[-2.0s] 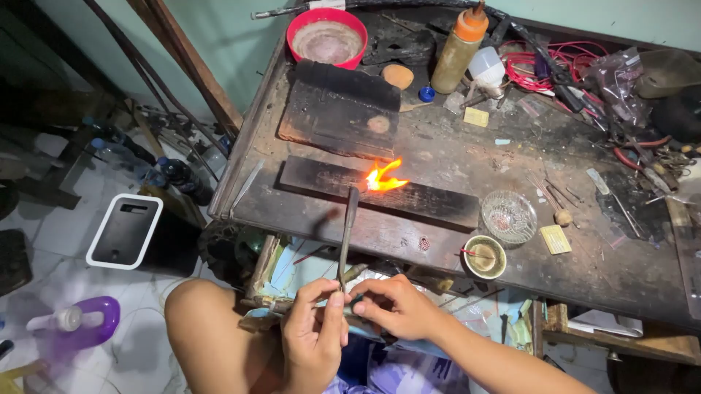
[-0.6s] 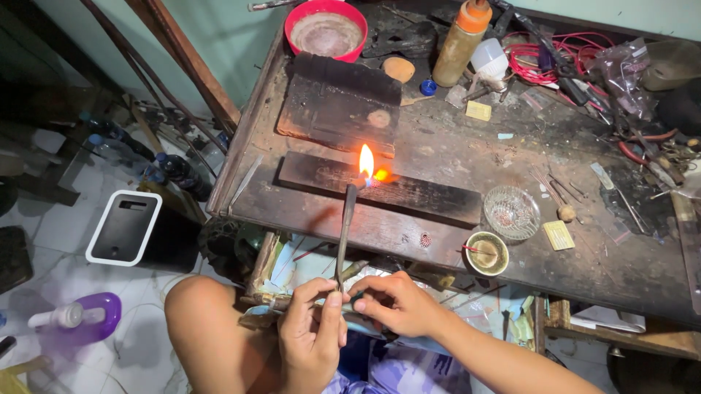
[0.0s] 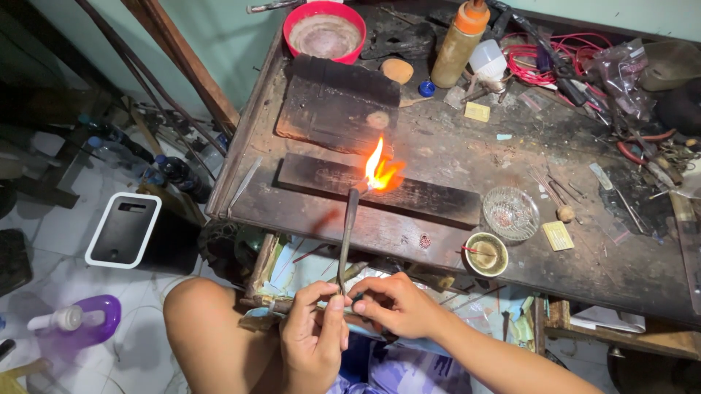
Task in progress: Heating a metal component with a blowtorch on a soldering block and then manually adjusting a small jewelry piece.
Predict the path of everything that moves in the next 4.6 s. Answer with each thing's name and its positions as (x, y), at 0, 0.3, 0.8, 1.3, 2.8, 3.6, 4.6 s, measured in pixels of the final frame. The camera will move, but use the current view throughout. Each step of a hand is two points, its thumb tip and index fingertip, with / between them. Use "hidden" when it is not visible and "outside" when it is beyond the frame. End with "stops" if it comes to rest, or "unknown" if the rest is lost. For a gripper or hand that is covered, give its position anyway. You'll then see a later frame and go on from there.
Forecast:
metal blowtorch with black hose: (342, 273) (341, 271) (330, 268) (314, 263) (323, 262) stops
left hand: (340, 307)/(336, 288) (339, 307)/(335, 288) (328, 296)/(324, 279) (305, 281)/(299, 264) (316, 285)/(311, 266) stops

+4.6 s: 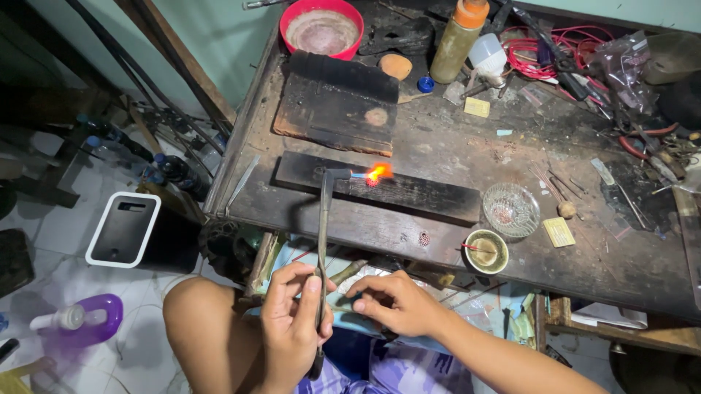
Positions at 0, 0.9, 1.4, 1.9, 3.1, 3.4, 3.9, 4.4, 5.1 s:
metal blowtorch with black hose: (322, 263) (361, 272) (377, 278) (375, 278) (347, 269) (338, 267) (327, 261) (301, 252) (291, 250)
left hand: (315, 286)/(311, 268) (363, 303)/(362, 287) (377, 310)/(381, 292) (378, 309)/(381, 290) (344, 298)/(342, 280) (335, 297)/(332, 276) (319, 285)/(317, 267) (288, 266)/(286, 250) (274, 258)/(273, 239)
right hand: (358, 307)/(351, 302) (361, 307)/(362, 304) (374, 312)/(371, 308) (373, 313)/(373, 309) (359, 307)/(351, 301) stops

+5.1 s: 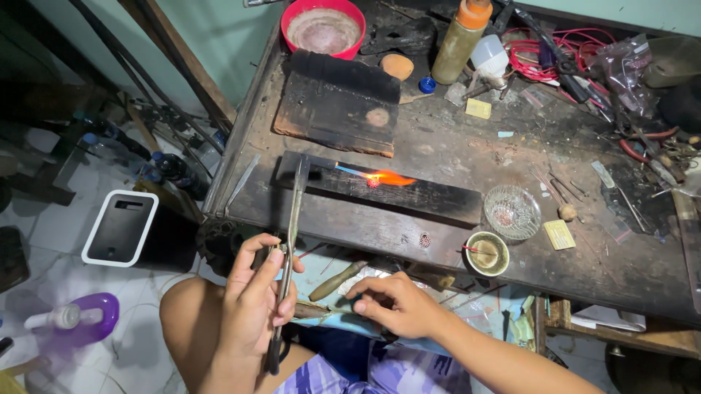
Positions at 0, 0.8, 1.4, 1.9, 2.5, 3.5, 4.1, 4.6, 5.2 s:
metal blowtorch with black hose: (290, 250) (316, 243) (355, 261) (370, 273) (370, 273) (311, 243) (314, 243) (315, 241) (216, 209)
left hand: (273, 257)/(272, 239) (306, 263)/(305, 244) (350, 291)/(355, 275) (372, 304)/(374, 285) (368, 306)/(375, 285) (297, 261)/(297, 242) (299, 261)/(299, 242) (301, 258)/(301, 240) (218, 251)/(204, 231)

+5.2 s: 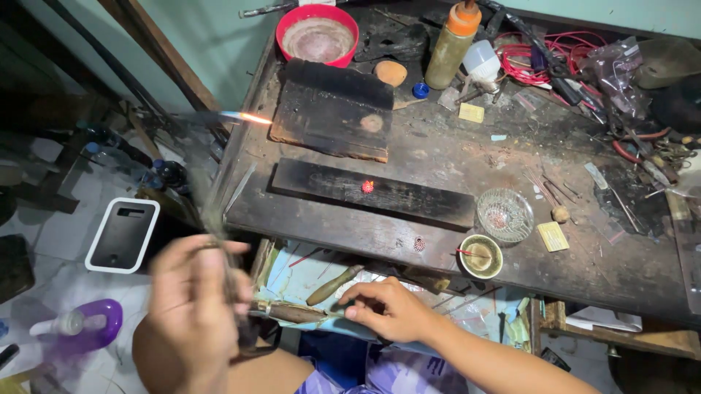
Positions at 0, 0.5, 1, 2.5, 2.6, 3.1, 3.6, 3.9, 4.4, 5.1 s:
metal blowtorch with black hose: (210, 219) (80, 121) (182, 92) hidden hidden hidden hidden hidden hidden hidden
steel tweezers: (240, 187) (240, 187) (240, 187) (240, 187) (240, 187) (245, 184) (301, 151) (318, 173) (328, 187) (331, 198)
blue-lined wooden tool drawer: (391, 295) (391, 295) (391, 295) (391, 295) (390, 296) (395, 312) (397, 326) (398, 332) (401, 325) (401, 325)
left hand: (212, 260)/(199, 241) (84, 140)/(55, 98) (175, 98)/(178, 81) (127, 159)/(112, 152) (170, 171)/(162, 163) (241, 198)/(239, 195) (319, 161)/(315, 151) (334, 180)/(333, 170) (335, 194)/(335, 182) (335, 202)/(333, 193)
right hand: (351, 314)/(345, 308) (347, 315)/(342, 310) (344, 311)/(340, 307) (350, 331)/(360, 311) (350, 345)/(362, 315) (362, 370)/(364, 350) (356, 370)/(357, 365) (354, 377)/(362, 381) (363, 372)/(376, 371) (376, 332)/(378, 318)

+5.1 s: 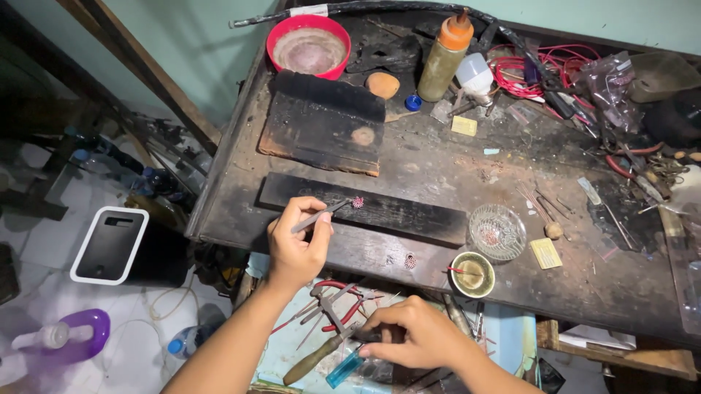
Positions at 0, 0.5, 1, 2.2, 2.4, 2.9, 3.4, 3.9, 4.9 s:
steel tweezers: (320, 216) (321, 218) (273, 208) (357, 346) hidden hidden hidden hidden hidden
small round beaded metal ornament: (357, 202) (358, 205) (298, 192) (301, 187) stops
small copper filigree jewelry piece: (410, 262) (410, 262) (410, 262) (410, 262) (421, 261) (413, 266) (380, 237) (383, 239) (393, 253)
left hand: (324, 218)/(323, 210) (326, 221)/(320, 203) (277, 207)/(265, 184) (355, 358)/(366, 350) (386, 283)/(398, 276) (408, 273)/(410, 255) (373, 239)/(371, 223) (381, 249)/(381, 233) (389, 262)/(393, 245)
right hand: (365, 354)/(369, 338) (368, 352)/(371, 335) (369, 350)/(372, 335) (423, 276)/(427, 253) (419, 269)/(424, 259) (410, 270)/(411, 263) (499, 237)/(502, 233) (488, 237)/(491, 234) (402, 262)/(398, 259)

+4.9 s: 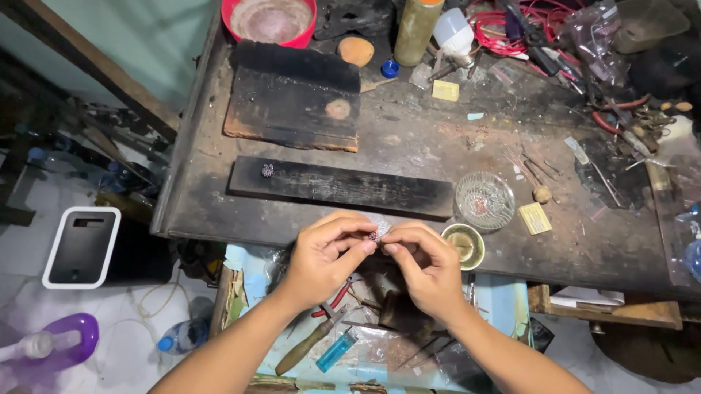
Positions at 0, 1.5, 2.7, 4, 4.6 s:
right hand: (387, 243)/(382, 240) (383, 245)/(385, 244) (389, 240)/(388, 245) (384, 247)/(397, 239) (383, 245)/(396, 242)

